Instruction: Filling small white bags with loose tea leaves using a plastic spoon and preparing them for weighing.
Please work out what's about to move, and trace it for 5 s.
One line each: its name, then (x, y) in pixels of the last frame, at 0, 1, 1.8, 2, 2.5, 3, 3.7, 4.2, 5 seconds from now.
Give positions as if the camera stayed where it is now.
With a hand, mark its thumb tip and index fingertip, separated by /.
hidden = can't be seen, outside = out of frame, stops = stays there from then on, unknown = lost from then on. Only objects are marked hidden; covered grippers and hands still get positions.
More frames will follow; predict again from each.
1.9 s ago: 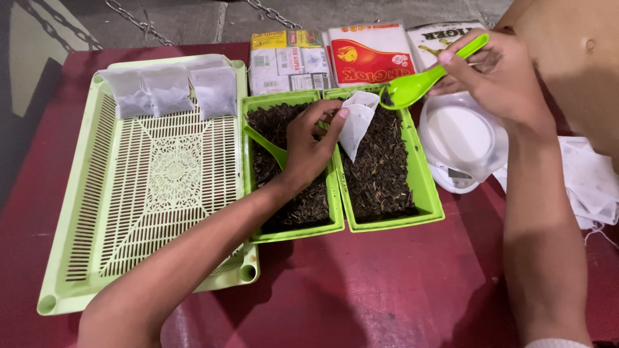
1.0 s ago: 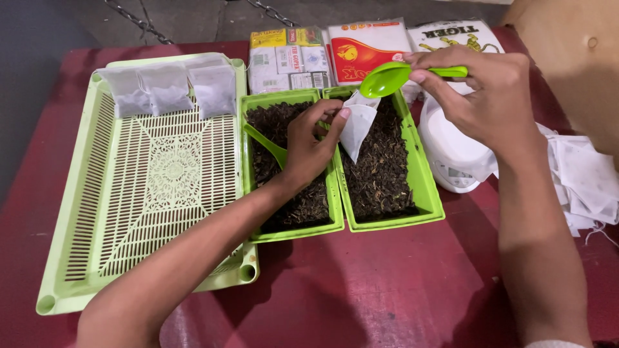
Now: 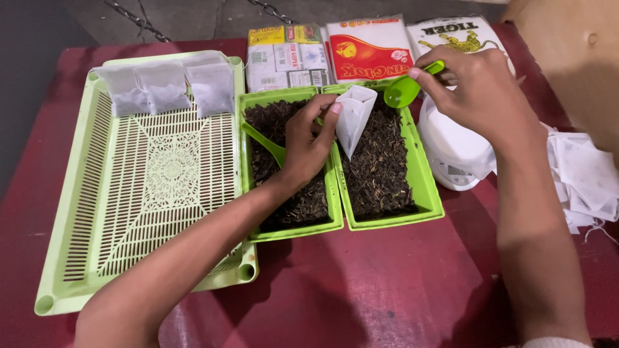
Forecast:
green plastic spoon: (412, 84) (410, 102) (437, 81) (446, 68) (449, 51) (423, 45) (428, 86) (410, 86) (407, 91)
small white drawstring tea bag: (353, 117) (354, 119) (378, 97) (378, 101) (377, 109) (372, 103) (368, 94) stops
left hand: (339, 107)/(344, 103) (343, 108)/(346, 103) (367, 86)/(369, 80) (369, 92)/(368, 86) (367, 97)/(367, 91) (360, 87)/(361, 81) (354, 80)/(354, 78) stops
right hand: (413, 76)/(420, 70) (413, 88)/(420, 88) (444, 57)/(444, 64) (455, 41)/(459, 50) (475, 11)/(482, 14) (435, 36)/(439, 34) (432, 68)/(436, 66) (415, 74)/(416, 71) (410, 75)/(414, 83)

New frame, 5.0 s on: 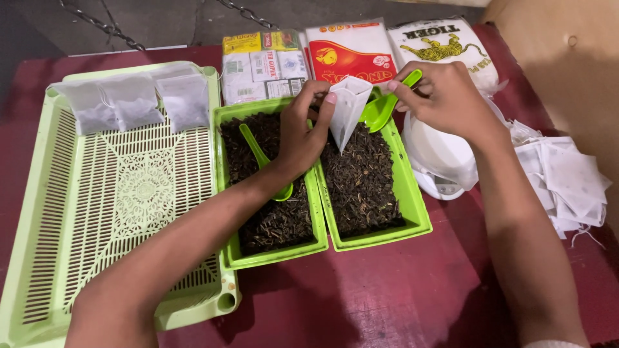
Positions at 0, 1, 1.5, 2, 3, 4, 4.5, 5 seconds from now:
green plastic spoon: (388, 102) (427, 62) (412, 64) (403, 65) (392, 114) (428, 73) (429, 65) (407, 70)
small white drawstring tea bag: (348, 109) (351, 113) (352, 119) (351, 117) (346, 105) (353, 114) (358, 121) (356, 122)
left hand: (332, 97)/(334, 91) (336, 100)/(337, 95) (338, 103)/(340, 99) (338, 100)/(339, 96) (331, 92)/(332, 83) (340, 102)/(338, 96) (345, 109)/(345, 99) (343, 107)/(344, 97)
right hand: (391, 87)/(395, 95) (447, 36)/(448, 42) (431, 40)/(435, 49) (420, 52)/(426, 52) (398, 106)/(397, 101) (446, 46)/(443, 50) (453, 35)/(453, 41) (429, 55)/(428, 48)

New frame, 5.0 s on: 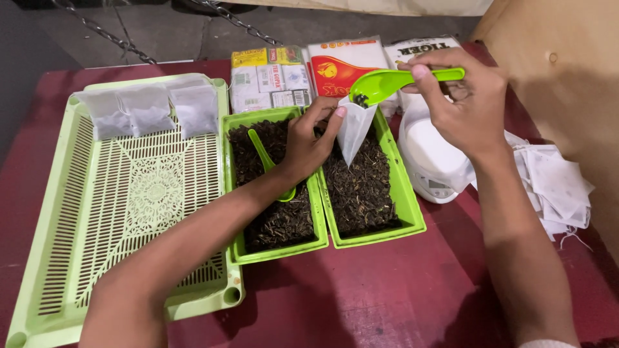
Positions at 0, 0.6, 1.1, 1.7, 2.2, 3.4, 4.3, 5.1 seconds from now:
green plastic spoon: (399, 80) (399, 86) (379, 104) (380, 117) (400, 103) (404, 79) (395, 73) (375, 151)
small white drawstring tea bag: (354, 128) (340, 109) (343, 112) (344, 115) (344, 118) (348, 125) (340, 124) (333, 113)
left hand: (342, 114)/(343, 106) (326, 101)/(329, 95) (332, 100)/(331, 97) (332, 101)/(331, 96) (331, 104)/(332, 99) (337, 109)/(339, 104) (328, 102)/(332, 100) (326, 101)/(338, 87)
right hand: (417, 67)/(416, 62) (410, 71)/(408, 64) (387, 101)/(379, 101) (386, 107)/(377, 98) (407, 82)/(404, 86) (424, 55)/(422, 58) (417, 63)/(417, 63) (374, 121)/(373, 107)

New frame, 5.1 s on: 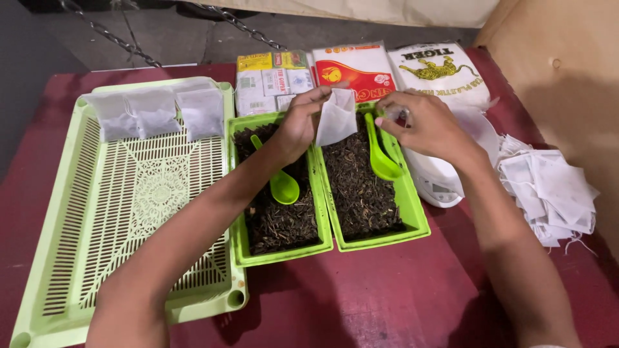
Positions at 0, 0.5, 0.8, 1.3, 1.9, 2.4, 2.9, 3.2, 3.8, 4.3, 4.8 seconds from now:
small white drawstring tea bag: (337, 117) (373, 74) (374, 85) (375, 93) (361, 85) (374, 101) (372, 81) (372, 87) (377, 86) stops
left hand: (330, 105)/(343, 91) (336, 72)/(350, 79) (354, 100)/(350, 94) (359, 110)/(355, 97) (349, 96)/(350, 91) (356, 107)/(358, 87) (357, 95)/(355, 89) (356, 96)/(353, 91) (360, 97)/(359, 86) (360, 93)/(360, 92) (367, 109)/(363, 100)
right hand: (379, 125)/(377, 111) (385, 98)/(380, 95) (376, 116)/(371, 85) (376, 104)/(369, 97) (380, 96)/(381, 94) (381, 112)/(375, 100) (391, 86)/(381, 94) (379, 95)/(380, 94) (378, 100)/(376, 93) (381, 106)/(376, 101) (383, 99)/(377, 101)

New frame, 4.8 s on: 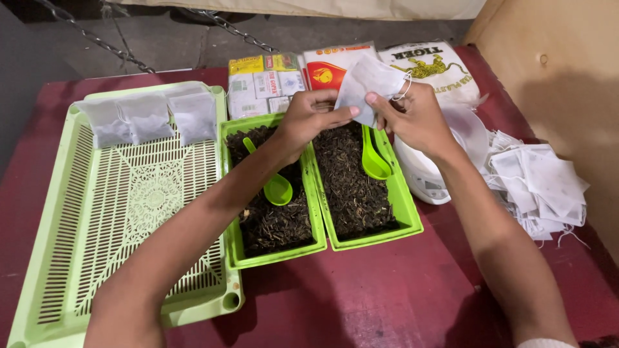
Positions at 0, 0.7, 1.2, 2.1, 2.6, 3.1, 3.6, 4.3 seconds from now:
small white drawstring tea bag: (368, 89) (359, 83) (372, 83) (363, 84) (362, 84) (362, 89) (365, 98) (359, 105)
left hand: (358, 110)/(354, 100) (351, 98)/(343, 92) (353, 99)/(350, 90) (347, 93)/(347, 91) (349, 95)/(349, 99) (353, 105)/(351, 98) (355, 114)/(352, 110) (357, 107)/(351, 99)
right hand: (373, 99)/(368, 101) (359, 107)/(359, 91) (364, 99)/(365, 92) (369, 98)/(372, 102) (368, 109)/(368, 92) (361, 116)/(352, 99) (380, 104)/(376, 91) (357, 121)/(356, 110)

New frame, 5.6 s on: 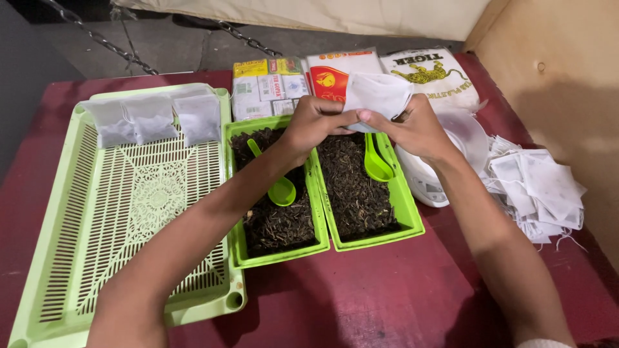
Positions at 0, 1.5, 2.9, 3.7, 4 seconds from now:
small white drawstring tea bag: (375, 101) (415, 79) (455, 124) (451, 136) (450, 135)
left hand: (361, 115)/(359, 110) (410, 103)/(377, 49) (445, 140)/(432, 132) (419, 139)/(427, 120) (416, 139)/(423, 124)
right hand: (368, 117)/(366, 104) (418, 95)/(422, 91) (462, 140)/(461, 126) (468, 145)/(470, 136) (467, 144)/(468, 134)

